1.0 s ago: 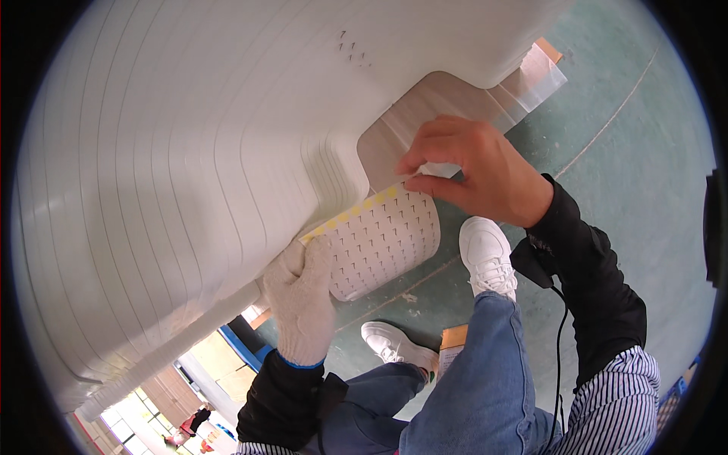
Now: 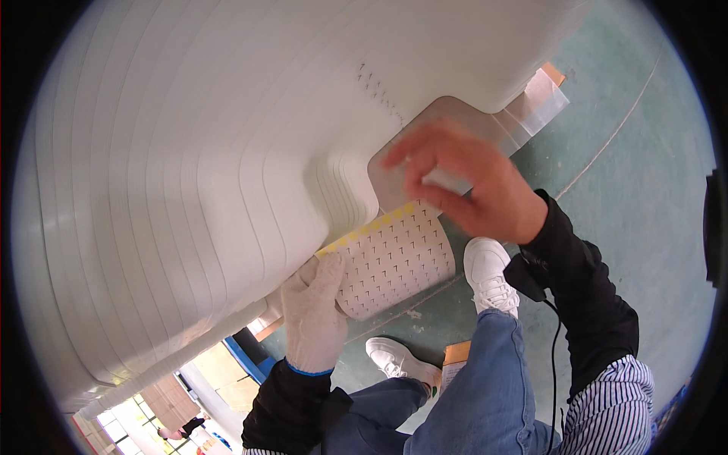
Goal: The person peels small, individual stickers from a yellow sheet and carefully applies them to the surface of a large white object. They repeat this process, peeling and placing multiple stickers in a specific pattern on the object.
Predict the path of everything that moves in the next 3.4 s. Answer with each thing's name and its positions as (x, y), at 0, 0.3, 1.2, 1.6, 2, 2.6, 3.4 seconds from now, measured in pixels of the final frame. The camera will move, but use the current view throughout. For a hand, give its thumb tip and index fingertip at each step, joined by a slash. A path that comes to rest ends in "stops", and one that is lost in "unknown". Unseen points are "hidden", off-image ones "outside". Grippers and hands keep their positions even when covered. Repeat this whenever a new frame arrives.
small number sticker: (373, 109) (359, 74) (343, 71) stops
small number sticker: hidden hidden hidden hidden (424, 205) (414, 201) (345, 54)
left hand: (332, 254)/(347, 247) (334, 255)/(350, 251) (335, 256)/(350, 256) (335, 258)/(347, 258) (334, 260)/(343, 264) (330, 255)/(356, 249) (335, 256)/(351, 252)
right hand: (417, 187)/(414, 182) (377, 83)/(375, 73) (357, 69)/(370, 58) (401, 83)/(406, 74) (437, 207)/(433, 199) (441, 214)/(432, 203) (363, 59)/(358, 51)

